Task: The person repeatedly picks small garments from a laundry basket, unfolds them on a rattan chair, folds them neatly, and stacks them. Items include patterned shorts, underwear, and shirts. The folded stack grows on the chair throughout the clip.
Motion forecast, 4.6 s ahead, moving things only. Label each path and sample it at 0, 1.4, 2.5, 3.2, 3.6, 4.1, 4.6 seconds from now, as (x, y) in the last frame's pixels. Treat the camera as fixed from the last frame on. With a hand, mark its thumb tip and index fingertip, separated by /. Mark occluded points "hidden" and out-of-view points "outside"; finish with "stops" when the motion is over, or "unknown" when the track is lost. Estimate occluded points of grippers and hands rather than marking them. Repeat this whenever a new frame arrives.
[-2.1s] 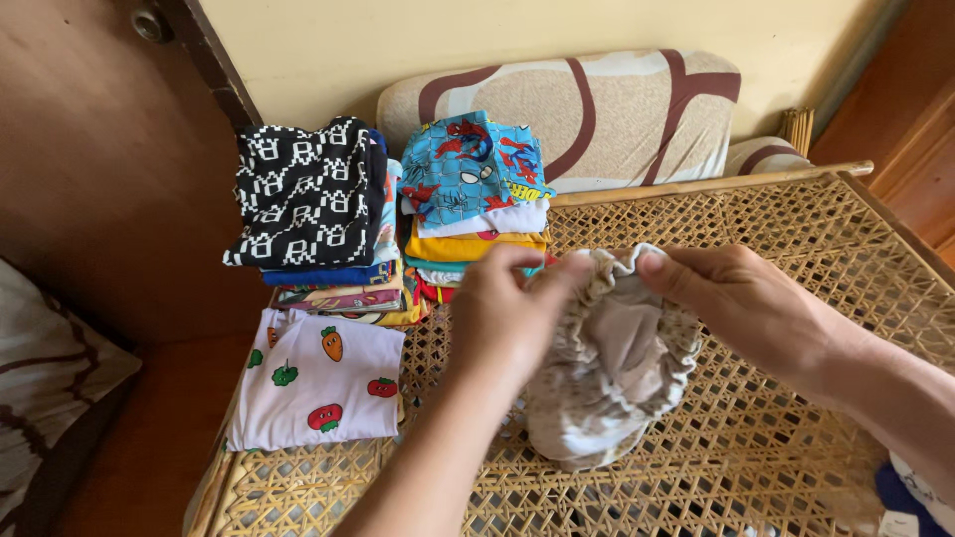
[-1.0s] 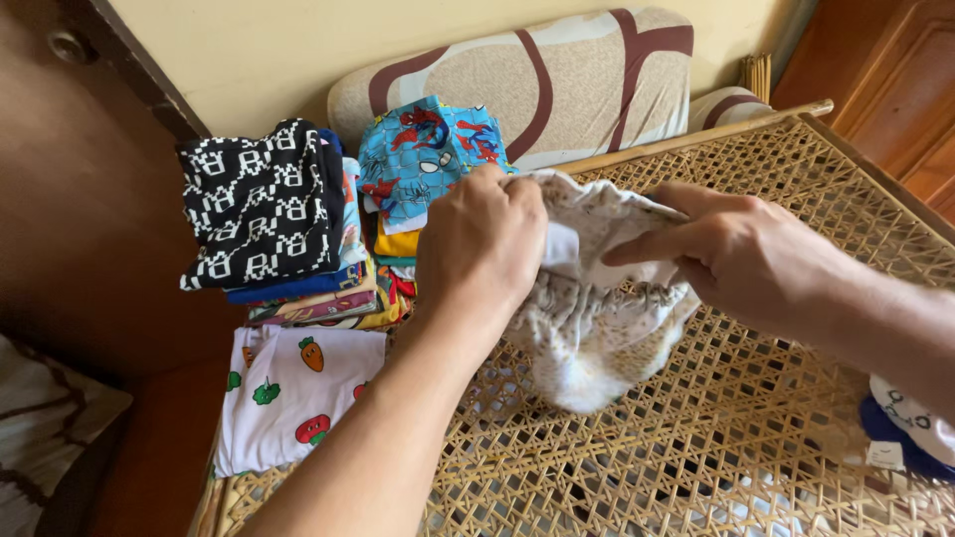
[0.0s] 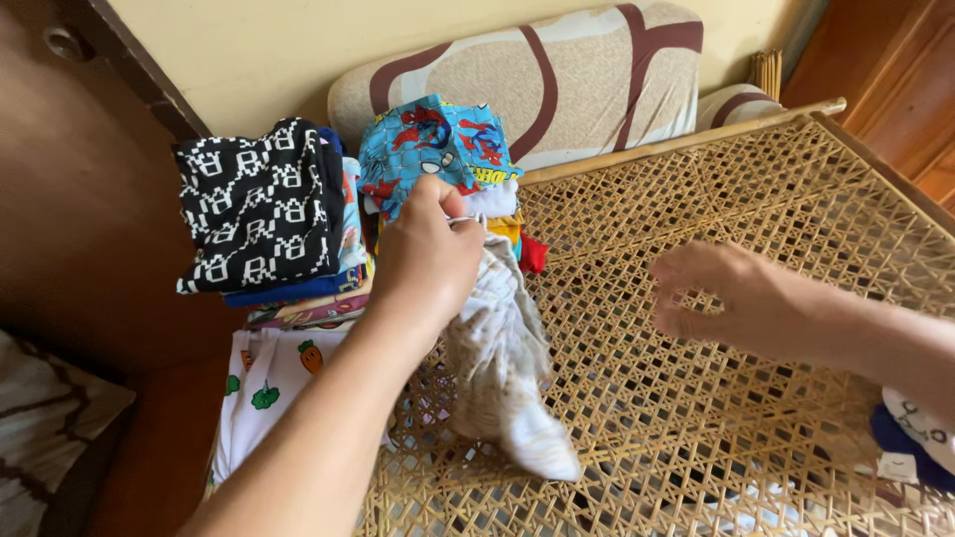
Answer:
white shorts with yellow floral print: (500, 351) (598, 314) (583, 336) (551, 301) (611, 371) (560, 323) (571, 407)
left hand: (477, 212)/(456, 206) (542, 222)/(513, 190) (491, 334)/(457, 298) (574, 257)/(511, 200) (564, 251)/(541, 241) (526, 373)/(536, 355) (516, 420)/(512, 408)
right hand: (643, 327)/(646, 317) (699, 231)/(661, 205) (708, 269)/(716, 255) (634, 251)/(608, 252) (583, 287)/(588, 271) (612, 366)/(615, 314) (607, 387)/(611, 349)

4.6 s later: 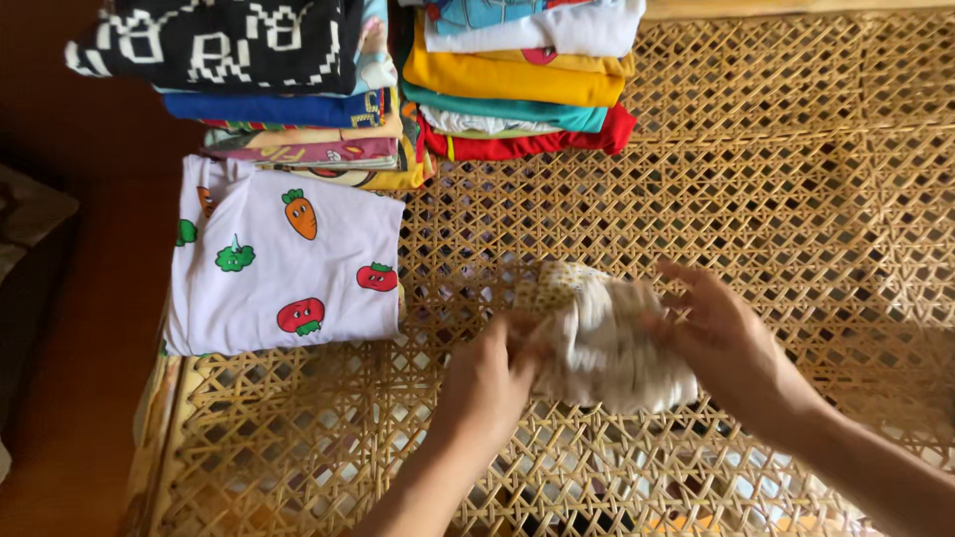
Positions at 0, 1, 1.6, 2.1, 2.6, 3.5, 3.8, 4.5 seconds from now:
white shorts with yellow floral print: (604, 340) (588, 292) (585, 309) (560, 416) (210, 270) (174, 223) (237, 239) hidden
left hand: (537, 342)/(533, 326) (524, 315)/(520, 319) (482, 298)/(497, 313) (530, 319)/(527, 298) (256, 193)/(259, 178) (336, 235)/(317, 162) (335, 212)/(320, 154) unknown
right hand: (655, 328)/(665, 282) (542, 376)/(537, 299) (637, 283)/(624, 287) (660, 314)/(621, 321) (379, 240)/(380, 175) (352, 252)/(323, 150) (478, 263)/(492, 182) outside

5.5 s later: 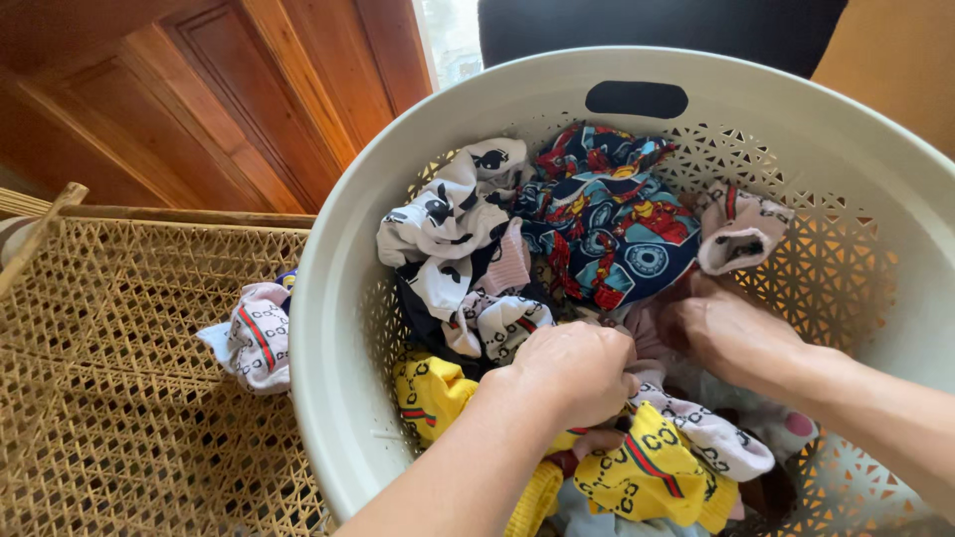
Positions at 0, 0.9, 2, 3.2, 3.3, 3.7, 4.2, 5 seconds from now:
pink shorts: (651, 325) (639, 188) outside outside outside outside outside outside
left hand: (632, 390)/(614, 378) (575, 212)/(575, 183) outside outside outside outside outside outside
right hand: (694, 343)/(682, 340) (681, 45)/(620, 43) outside outside outside outside (205, 513)/(144, 515) outside

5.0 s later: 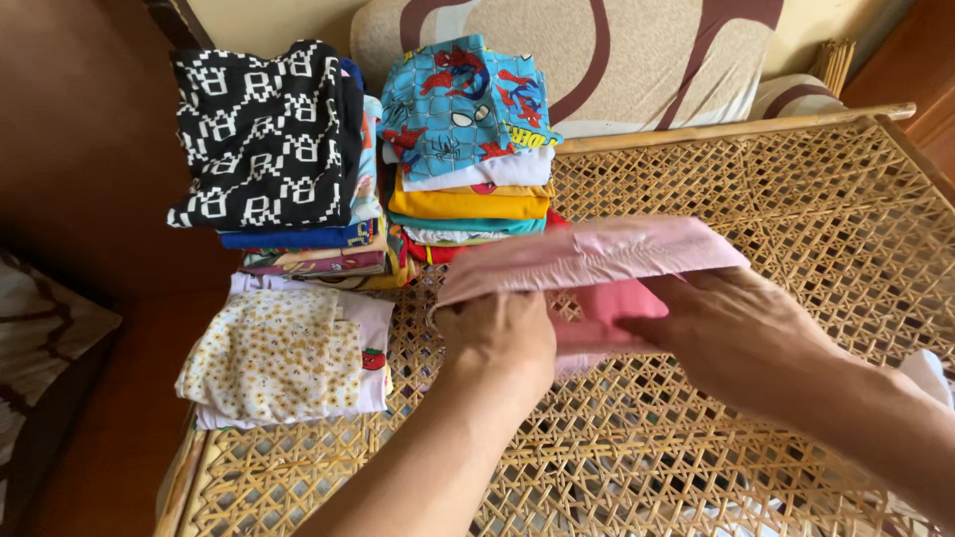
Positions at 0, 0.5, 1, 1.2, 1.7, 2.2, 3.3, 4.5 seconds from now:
pink shorts: (594, 283) (580, 291) (595, 305) (618, 378) (657, 292) (652, 316) (608, 276) (612, 328)
left hand: (534, 311)/(525, 273) (534, 273)/(530, 267) (588, 419)/(552, 385) (581, 318)/(599, 327) (570, 264)/(549, 270) (517, 271)/(512, 275) (521, 266)/(494, 249) (592, 306)/(578, 234)
right hand: (666, 346)/(620, 330) (639, 419)/(655, 389) (642, 329)/(666, 292) (621, 358)/(606, 348) (715, 191)/(667, 219) (752, 196)/(710, 233) (697, 252)/(690, 232) (648, 304)/(631, 225)

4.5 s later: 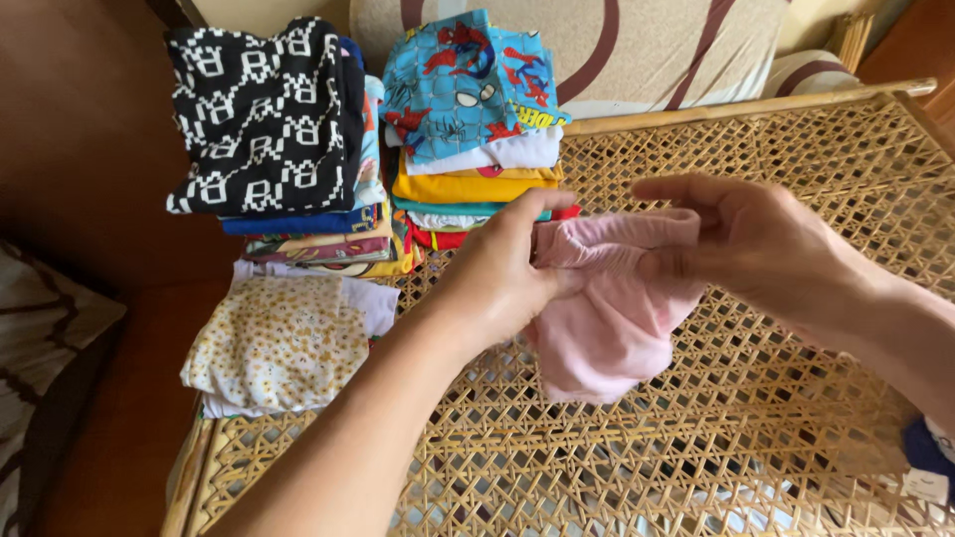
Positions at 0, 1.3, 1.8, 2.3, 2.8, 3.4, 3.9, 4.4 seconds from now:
pink shorts: (612, 301) (549, 334) (550, 322) (468, 302) (289, 300) (275, 302) (281, 299) (282, 294)
left hand: (591, 278)/(579, 205) (504, 324)/(481, 295) (505, 351)/(500, 346) (400, 279)/(424, 275) (259, 263)/(267, 231) (331, 322)/(294, 236) (325, 282)/(304, 238) (394, 271)/(364, 218)
right hand: (649, 277)/(634, 197) (585, 312)/(582, 270) (577, 353)/(569, 339) (528, 289)/(504, 295) (344, 282)/(347, 272) (327, 311)/(318, 262) (339, 315)/(358, 249) (592, 306)/(622, 248)

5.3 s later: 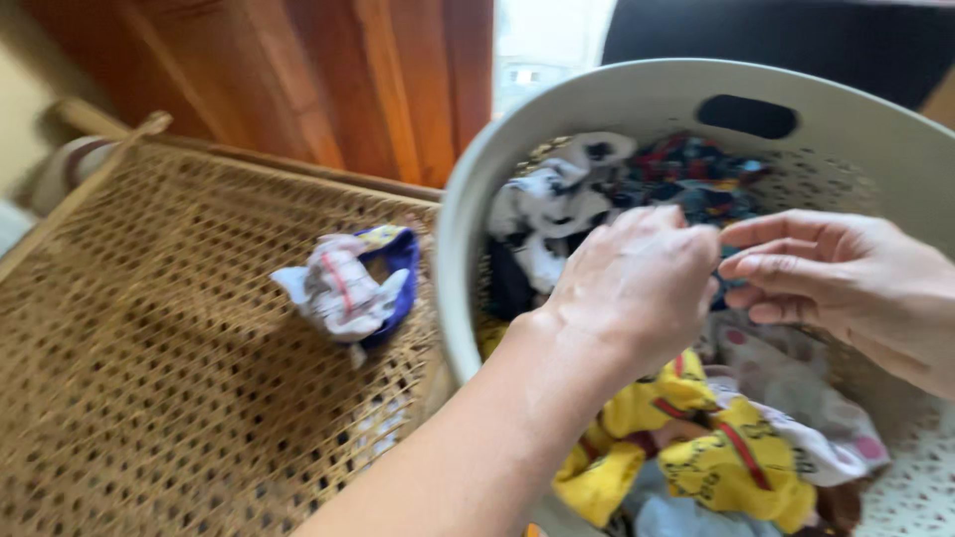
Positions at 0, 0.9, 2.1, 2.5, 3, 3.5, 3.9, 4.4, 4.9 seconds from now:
navy Iron Man print pants: (689, 186) (665, 235) (323, 281) (24, 515) outside outside (112, 446) outside outside
left hand: (700, 287)/(691, 278) (686, 388)/(659, 385) (81, 238)/(187, 210) outside outside outside outside outside outside
right hand: (746, 258)/(724, 247) (672, 310)/(665, 298) (338, 153)/(312, 176) (108, 338)/(102, 340) outside (269, 467)/(275, 412) (225, 322)/(177, 299) (129, 470)/(51, 464) (196, 310)/(176, 317)

